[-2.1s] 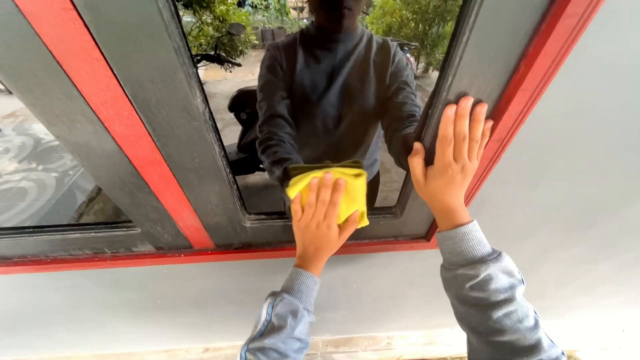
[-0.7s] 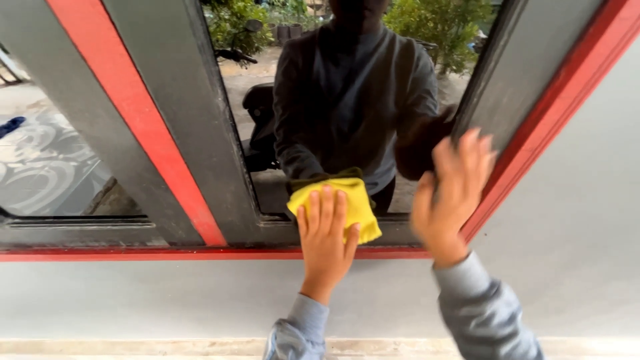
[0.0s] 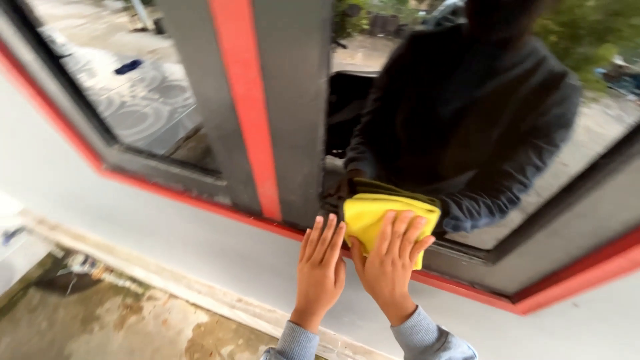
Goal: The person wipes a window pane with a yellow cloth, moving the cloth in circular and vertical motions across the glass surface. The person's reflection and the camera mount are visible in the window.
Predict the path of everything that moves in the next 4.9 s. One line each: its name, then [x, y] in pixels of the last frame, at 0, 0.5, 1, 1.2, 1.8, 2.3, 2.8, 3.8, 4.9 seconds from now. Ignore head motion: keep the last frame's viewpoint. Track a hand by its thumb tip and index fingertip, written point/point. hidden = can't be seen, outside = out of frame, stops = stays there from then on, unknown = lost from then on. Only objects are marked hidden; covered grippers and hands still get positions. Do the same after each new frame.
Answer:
yellow cloth: [390, 226] [375, 221] [343, 222] [325, 219] [315, 220] [432, 211] [430, 198] [148, 88] [178, 140]
left hand: [336, 254]/[343, 224] [269, 245]/[265, 215] [215, 196]/[200, 167] [210, 184]/[200, 157] [200, 178]/[188, 150] [245, 196]/[251, 165] [247, 158]/[251, 116] [83, 70]/[55, 29] [105, 122]/[81, 89]
right hand: [349, 237]/[393, 212] [327, 232]/[360, 203] [307, 221]/[322, 206] [275, 223]/[316, 204] [278, 224]/[302, 203] [384, 200]/[437, 194] [379, 190]/[421, 175] [136, 104]/[109, 66] [156, 150]/[150, 122]

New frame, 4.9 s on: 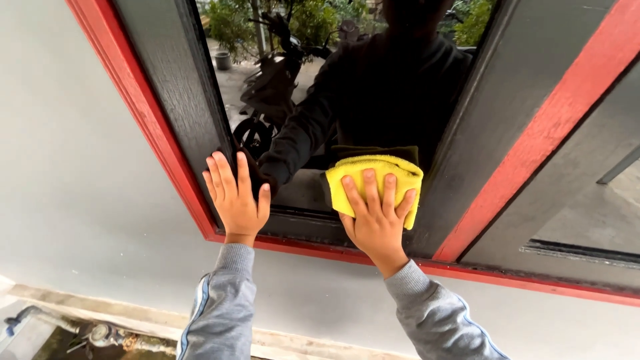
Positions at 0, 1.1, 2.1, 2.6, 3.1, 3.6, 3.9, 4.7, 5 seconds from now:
yellow cloth: [375, 190] [363, 194] [329, 179] outside outside [275, 159] [260, 127] [257, 172] [261, 150]
left hand: [268, 185]/[241, 154] [253, 188]/[233, 159] [208, 104]/[182, 48] [212, 118]/[181, 61] [196, 118]/[167, 62] [193, 111]/[171, 58] [185, 105]/[164, 50] [166, 102]/[150, 50] [165, 106]/[149, 55]
right hand: [340, 204]/[343, 177] [325, 208]/[331, 179] [293, 197]/[306, 164] outside [195, 44]/outside [243, 178]/[238, 139] [225, 146]/[223, 97] [225, 188]/[222, 153] [229, 167]/[223, 126]

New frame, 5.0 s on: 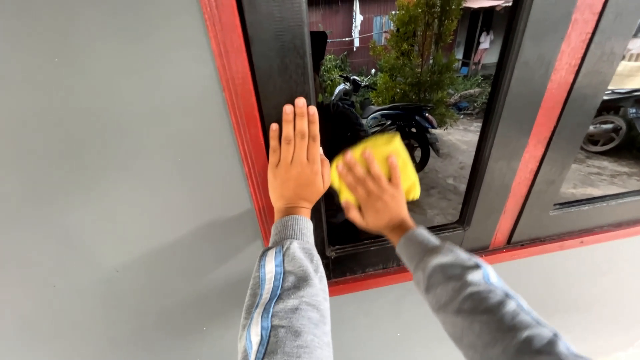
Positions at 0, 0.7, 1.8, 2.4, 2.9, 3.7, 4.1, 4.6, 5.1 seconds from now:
yellow cloth: [376, 172] [364, 172] [392, 151] [438, 42] [421, 78] [432, 131] [425, 144] [456, 119] [423, 193]
left hand: [315, 148]/[313, 106] [314, 140]/[311, 104] [321, 145]/[316, 104] [325, 142]/[320, 98] [327, 145]/[320, 102] [344, 197]/[321, 165] stops
right hand: [343, 199]/[336, 163] [323, 193]/[337, 154] [381, 197]/[349, 176] [405, 88]/[387, 37] [392, 131]/[372, 81] [408, 177]/[381, 147] [397, 187]/[383, 148] [430, 163]/[409, 129] [406, 225]/[385, 201]

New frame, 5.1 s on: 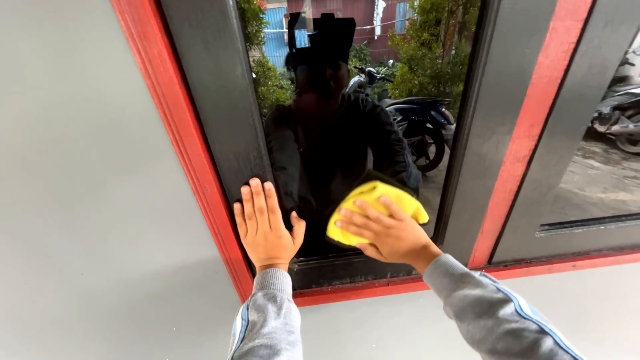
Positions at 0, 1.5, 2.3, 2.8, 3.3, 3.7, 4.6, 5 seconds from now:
yellow cloth: [377, 214] [403, 194] [399, 226] [420, 112] [421, 30] [419, 45] [363, 132] outside
left hand: [292, 213]/[269, 183] [284, 211]/[267, 182] [280, 214]/[266, 187] [282, 219]/[269, 194] [282, 220]/[264, 201] [265, 101]/[250, 52] [259, 100]/[234, 50] [258, 108]/[241, 58]
right hand: [357, 247]/[336, 220] [359, 193]/[393, 161] [365, 227]/[397, 201] [375, 134]/[396, 86] [374, 71]/[384, 7] [372, 87]/[381, 24] [341, 178]/[314, 143] outside

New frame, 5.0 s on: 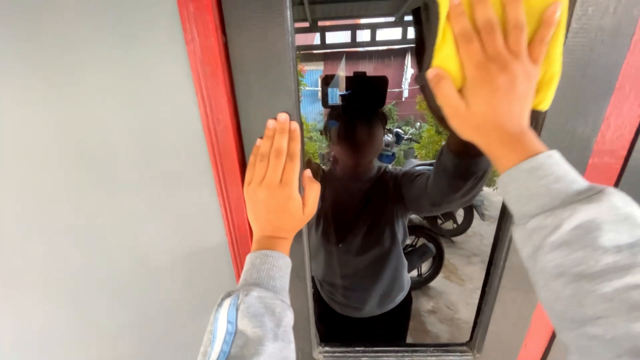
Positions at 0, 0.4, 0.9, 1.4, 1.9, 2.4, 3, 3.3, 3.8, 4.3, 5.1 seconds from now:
yellow cloth: [495, 52] [399, 123] [427, 53] [465, 4] [356, 41] outside [386, 99] [464, 78] [379, 131] [482, 88] [471, 102]
left hand: [304, 171]/[295, 126] [301, 172]/[294, 128] [298, 173]/[293, 132] [299, 175]/[293, 132] [302, 180]/[296, 136] stops
right hand: [430, 59]/outside [375, 179]/[339, 138] [371, 107]/[376, 34] [400, 40]/outside [299, 58]/outside outside [342, 131]/[337, 79] [407, 88]/[425, 33] [331, 164]/[325, 117] [424, 99]/[446, 43] [418, 140]/[422, 87]

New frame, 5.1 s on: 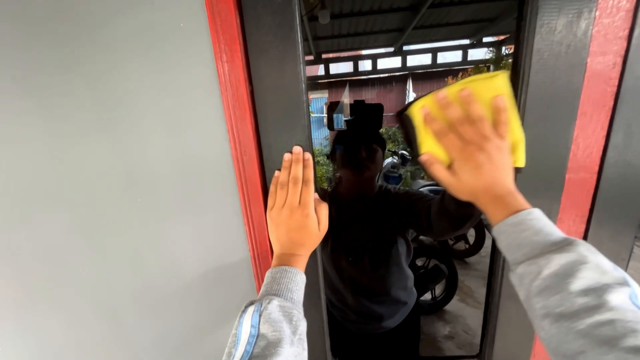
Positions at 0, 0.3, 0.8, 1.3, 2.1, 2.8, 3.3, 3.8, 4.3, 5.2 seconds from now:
yellow cloth: [464, 122] [473, 129] [368, 210] [373, 224] [379, 288] [382, 282] [368, 190] [367, 236] [366, 236] [373, 280]
left hand: [311, 193]/[308, 155] [313, 191]/[308, 155] [306, 195]/[307, 159] [308, 222]/[309, 187] [306, 227]/[307, 193] [307, 227]/[307, 193] [305, 228]/[306, 193] [305, 236]/[305, 202] [308, 242]/[306, 210] [312, 273]/[310, 242]
right hand: [419, 156]/[420, 110] [420, 136]/[443, 88] [329, 223]/[332, 182] [336, 230]/[339, 193] [343, 298]/[347, 263] [348, 292]/[348, 256] [331, 200]/[332, 161] [332, 249]/[332, 212] [326, 245]/[336, 211] [336, 292]/[340, 255]

